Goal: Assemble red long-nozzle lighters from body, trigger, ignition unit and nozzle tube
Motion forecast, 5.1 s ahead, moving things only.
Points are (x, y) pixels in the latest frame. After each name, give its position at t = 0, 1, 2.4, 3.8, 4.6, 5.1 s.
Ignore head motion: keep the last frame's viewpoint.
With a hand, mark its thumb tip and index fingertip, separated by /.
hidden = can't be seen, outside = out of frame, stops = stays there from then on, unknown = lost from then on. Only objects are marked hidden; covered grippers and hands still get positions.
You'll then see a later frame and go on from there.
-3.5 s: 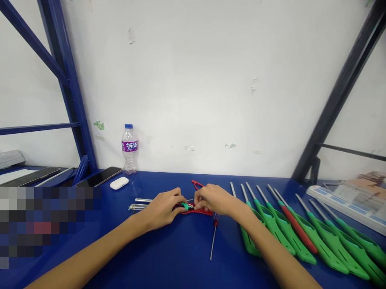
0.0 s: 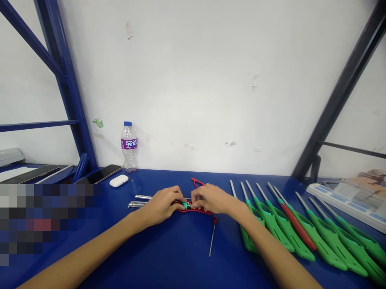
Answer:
clear lighter fuel tank: (138, 205) hidden (171, 190) (186, 187) stops
small metal clip: hidden (141, 217) (141, 217) (143, 216) (172, 196) (178, 188)
left hand: (183, 205)/(187, 207) (170, 190)/(175, 190) (173, 181)/(173, 181) (148, 218)/(146, 218) (175, 196)/(173, 197) (181, 189)/(180, 190)
right hand: (194, 207)/(196, 209) (191, 196)/(192, 200) (178, 199)/(173, 182) (183, 189)/(184, 185) (182, 191)/(185, 187) (187, 188)/(189, 185)

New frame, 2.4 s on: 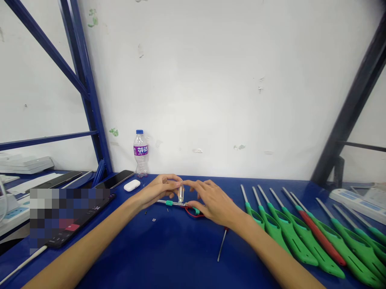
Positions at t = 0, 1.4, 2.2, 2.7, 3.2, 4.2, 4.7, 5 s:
clear lighter fuel tank: (181, 193) (196, 191) (196, 192) (197, 190) (196, 191) (196, 191) (191, 195) (190, 194)
small metal clip: (154, 220) (156, 219) (182, 200) (188, 192) (189, 192) (188, 193) (185, 195) (185, 195)
left hand: (183, 185)/(183, 185) (161, 220)/(159, 221) (186, 199)/(183, 201) (191, 193)/(190, 194) (190, 193)/(188, 193) (190, 194)/(188, 187) (187, 196)/(181, 188) (186, 198)/(180, 190)
right hand: (189, 202)/(183, 186) (193, 193)/(194, 189) (192, 195)/(195, 191) (197, 192)/(199, 188) (195, 194)/(198, 191) (195, 193)/(198, 191) (193, 197)/(196, 198) (199, 195)/(195, 199)

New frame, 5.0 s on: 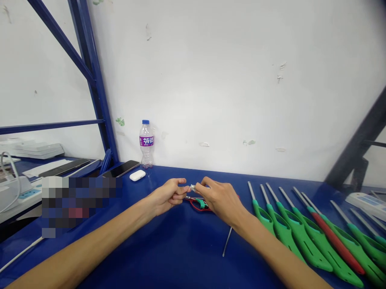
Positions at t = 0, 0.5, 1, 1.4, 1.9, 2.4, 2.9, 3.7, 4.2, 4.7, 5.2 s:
clear lighter fuel tank: (195, 188) (193, 191) (211, 176) (214, 191) (213, 190) (214, 191) (212, 197) (212, 196) stops
left hand: (191, 191)/(185, 183) (188, 193)/(182, 187) (191, 182)/(190, 181) (186, 183)/(188, 187) (196, 199)/(197, 199) (193, 195)/(194, 197) (185, 194)/(192, 195) (187, 194)/(191, 195) (188, 192)/(191, 194) (188, 192)/(190, 196) (183, 191)/(187, 195)
right hand: (204, 189)/(200, 192) (199, 195)/(193, 196) (209, 179)/(210, 177) (209, 198)/(212, 201) (206, 196)/(210, 196) (207, 197)/(211, 197) (207, 208)/(212, 201) stops

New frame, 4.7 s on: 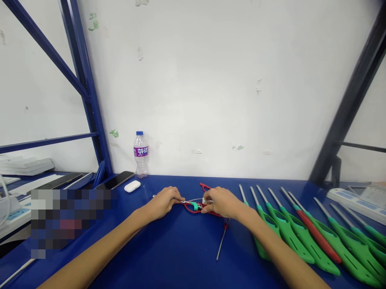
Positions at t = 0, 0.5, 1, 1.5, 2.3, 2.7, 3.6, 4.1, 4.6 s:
red lighter body with green trigger and metal nozzle: (197, 207) (197, 208) (195, 207) (195, 208) (192, 208) stops
clear lighter fuel tank: (207, 201) (207, 200) (210, 195) (207, 192) (206, 200) (204, 202) stops
left hand: (183, 200)/(185, 204) (178, 199)/(183, 203) (176, 201)/(181, 204) (180, 197)/(184, 199) (185, 199)/(190, 203) (191, 202)/(192, 205) stops
right hand: (203, 213)/(205, 205) (202, 214)/(205, 205) (209, 201)/(207, 199) (207, 196)/(204, 192) (211, 204)/(204, 201) (207, 206)/(201, 204) stops

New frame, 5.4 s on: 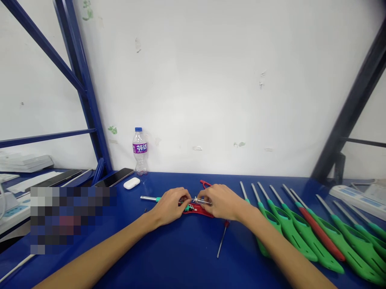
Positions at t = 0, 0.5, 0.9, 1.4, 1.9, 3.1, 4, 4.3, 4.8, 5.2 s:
left hand: (190, 199)/(191, 202) (191, 199)/(193, 202) (190, 200)/(192, 202) (190, 200)/(192, 203) (189, 201)/(192, 204) (190, 198)/(191, 198) (192, 212)/(193, 201) stops

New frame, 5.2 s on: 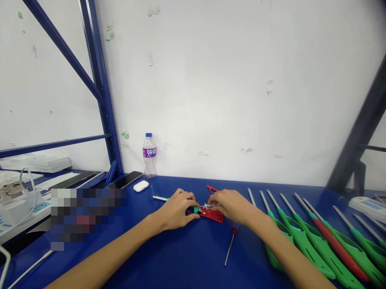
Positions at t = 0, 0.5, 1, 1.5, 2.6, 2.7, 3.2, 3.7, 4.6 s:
red lighter cover half: (212, 189) (212, 189) (212, 189) (212, 189) (219, 193) (219, 194) (210, 194) (200, 205) (201, 209)
left hand: (200, 218)/(201, 209) (201, 218)/(201, 209) (200, 218)/(201, 210) (200, 218)/(201, 211) (201, 216)/(203, 208) (201, 212)/(204, 204) (182, 188)/(188, 185) (187, 198)/(194, 198) (185, 206)/(191, 206)
right hand: (215, 207)/(210, 207) (212, 210)/(209, 213) (215, 212)/(208, 213) (213, 212)/(210, 214) (220, 190)/(215, 189) (222, 191)/(219, 189) (228, 200)/(212, 192) (211, 206)/(199, 202) (207, 212)/(197, 207)

